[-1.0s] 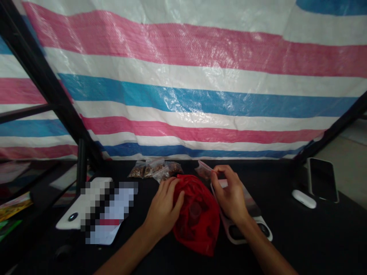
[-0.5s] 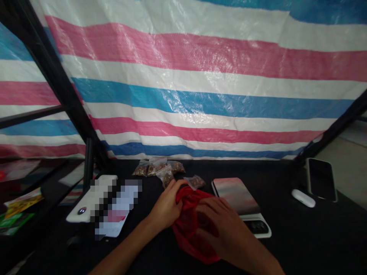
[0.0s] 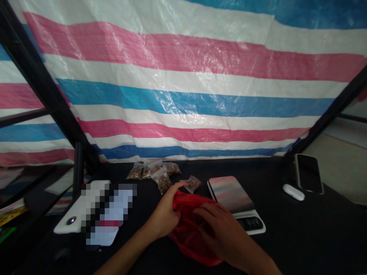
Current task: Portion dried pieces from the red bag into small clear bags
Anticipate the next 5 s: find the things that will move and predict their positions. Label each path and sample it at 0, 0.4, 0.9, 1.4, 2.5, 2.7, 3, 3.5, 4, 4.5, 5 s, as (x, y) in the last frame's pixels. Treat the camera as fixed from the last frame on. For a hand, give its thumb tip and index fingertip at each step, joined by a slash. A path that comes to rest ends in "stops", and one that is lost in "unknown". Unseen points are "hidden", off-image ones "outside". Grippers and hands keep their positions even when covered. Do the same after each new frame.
red plastic bag: (194, 228) (190, 225) (187, 219) (190, 217) (189, 222) stops
small clear zip bag: (193, 183) (193, 183) (193, 183) (192, 176) (195, 197) (192, 203) (190, 205) (188, 204) stops
left hand: (174, 211)/(188, 185) (176, 218)/(189, 190) (183, 197)/(183, 187) (180, 197)/(184, 201) (188, 210)/(192, 198) (193, 215)/(194, 198) (190, 211)/(195, 200) (196, 223)/(195, 199) (198, 221)/(194, 205) (192, 215)/(192, 204) (193, 211)/(193, 202)
right hand: (202, 226)/(190, 214) (201, 217)/(190, 213) (199, 182)/(188, 175) (196, 178)/(192, 173) (192, 197)/(184, 187) (191, 201)/(182, 191) (201, 209)/(182, 198) (200, 198)/(186, 199) (199, 200)/(187, 203) (196, 200)/(187, 203) (195, 200)/(183, 200)

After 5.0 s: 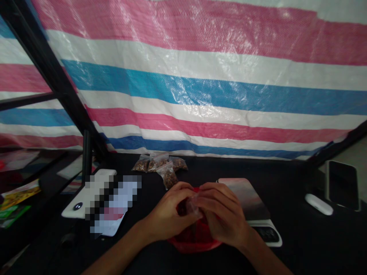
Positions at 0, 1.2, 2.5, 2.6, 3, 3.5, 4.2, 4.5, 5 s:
small clear zip bag: (193, 205) (205, 174) stops
small clear zip bag: (168, 176) (170, 175) (193, 188) (191, 187) (188, 188) (188, 188) (189, 190) (189, 191) (195, 199)
left hand: (200, 213)/(201, 203) (166, 171)/(166, 168) (181, 188)/(191, 184) (183, 188)/(188, 185) (191, 190)/(189, 199) (189, 191)/(189, 195) (185, 195)/(184, 201) (182, 195)/(185, 203) (185, 202)/(188, 209)
right hand: (204, 203)/(191, 203) (217, 170)/(220, 165) (197, 188)/(195, 191) (195, 189)/(195, 193) (191, 195)/(194, 200) (191, 195)/(191, 197) (195, 197)/(195, 202) (204, 185)/(201, 189) (202, 184)/(198, 174)

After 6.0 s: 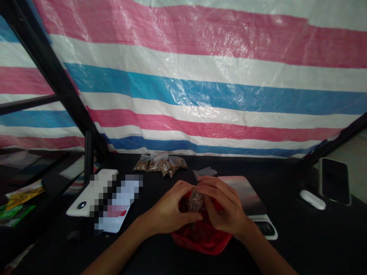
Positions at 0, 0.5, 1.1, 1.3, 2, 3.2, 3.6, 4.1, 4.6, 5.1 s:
small clear zip bag: (196, 199) (195, 198) (196, 194) (199, 179) (199, 183) hidden hidden hidden hidden hidden
small clear zip bag: (159, 160) (159, 160) (159, 160) (159, 160) (159, 163) (196, 180) (195, 177) (192, 178) (188, 178) (187, 177)
left hand: (200, 216)/(200, 192) (199, 212)/(198, 195) (200, 207)/(196, 198) (180, 177)/(186, 174) (166, 174)/(166, 173) (165, 172)/(170, 170) (179, 195)/(185, 198) (192, 194)/(189, 196) (190, 187)/(190, 194) (190, 190)/(193, 192)
right hand: (208, 195)/(194, 190) (207, 200)/(195, 195) (210, 195)/(197, 193) (219, 181)/(210, 177) (212, 175)/(206, 171) (206, 175)/(205, 177) (206, 174)/(203, 175) (190, 193)/(191, 196) (194, 190)/(191, 192) (193, 191)/(193, 193)

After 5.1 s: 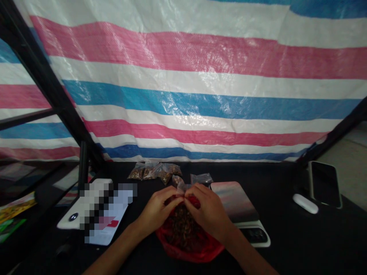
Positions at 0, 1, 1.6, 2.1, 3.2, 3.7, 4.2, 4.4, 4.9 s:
small clear zip bag: (179, 185) (178, 189) (184, 192) (179, 198) (172, 176) (177, 172) stops
small clear zip bag: (165, 174) (165, 174) (165, 174) (165, 174) (165, 174) (165, 174) (161, 174) (169, 180) (173, 182)
left hand: (182, 198)/(185, 200) (175, 199)/(177, 208) (181, 214)/(176, 210) (185, 216)/(185, 197) (170, 182)/(169, 173) (160, 185)/(161, 174) (165, 181)/(164, 183) (170, 178)/(174, 184) (178, 189)/(175, 194)
right hand: (185, 199)/(185, 201) (192, 190)/(191, 193) (192, 190)/(190, 184) (191, 199)/(189, 198) (193, 191)/(193, 197) (193, 191)/(192, 186) (195, 187)/(189, 186) (187, 197)/(183, 188) (185, 198)/(185, 200)

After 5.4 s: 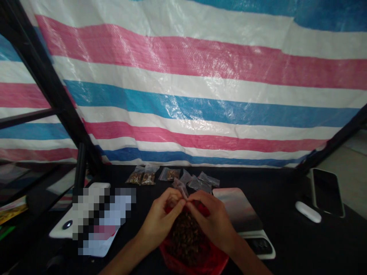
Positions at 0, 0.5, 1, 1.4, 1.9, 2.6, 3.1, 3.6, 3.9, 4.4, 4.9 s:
small clear zip bag: (181, 189) (181, 193) (185, 202) (189, 198) (185, 209) (187, 214) (190, 211) (202, 189) (195, 189) (195, 186) (195, 186)
left hand: (187, 199)/(184, 202) (185, 200)/(186, 206) (181, 209)/(177, 215) (179, 214)/(181, 223) (189, 223)/(183, 205) (194, 233)/(189, 208) (193, 221)/(189, 206) (168, 187)/(171, 178) (171, 192)/(175, 180) (171, 191)/(175, 180) (166, 190)/(169, 180)
right hand: (189, 202)/(187, 205) (187, 206)/(185, 207) (194, 204)/(192, 207) (197, 194)/(193, 183) (192, 202)/(191, 199) (201, 213)/(195, 218) (203, 216)/(200, 215) (213, 181)/(215, 180) (202, 189)/(200, 190) (209, 220)/(192, 215) (207, 218)/(187, 215)

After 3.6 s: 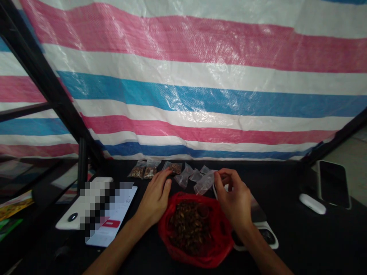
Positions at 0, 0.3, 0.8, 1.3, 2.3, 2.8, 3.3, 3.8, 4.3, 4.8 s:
small clear zip bag: (205, 183) (198, 182) (198, 179) stops
small clear zip bag: (174, 168) (174, 168) (174, 168) (174, 168) (176, 181) (184, 199) (184, 195) (187, 197) (194, 195) (192, 196)
left hand: (169, 181)/(173, 172) (173, 186)/(176, 174) (173, 185)/(177, 174) (168, 184)/(171, 174) (170, 183)/(171, 169) (188, 205)/(191, 188) (190, 196)/(185, 189) (183, 202)/(183, 194) (183, 213)/(194, 213) (196, 219)/(190, 189)
right hand: (215, 174)/(218, 174) (204, 183)/(203, 184) (211, 213)/(194, 208) (209, 211)/(189, 208) (195, 202)/(183, 197) (191, 196)/(189, 199) (189, 200)/(189, 204) (196, 200)/(197, 206) (200, 188)/(195, 177) (199, 197)/(196, 184)

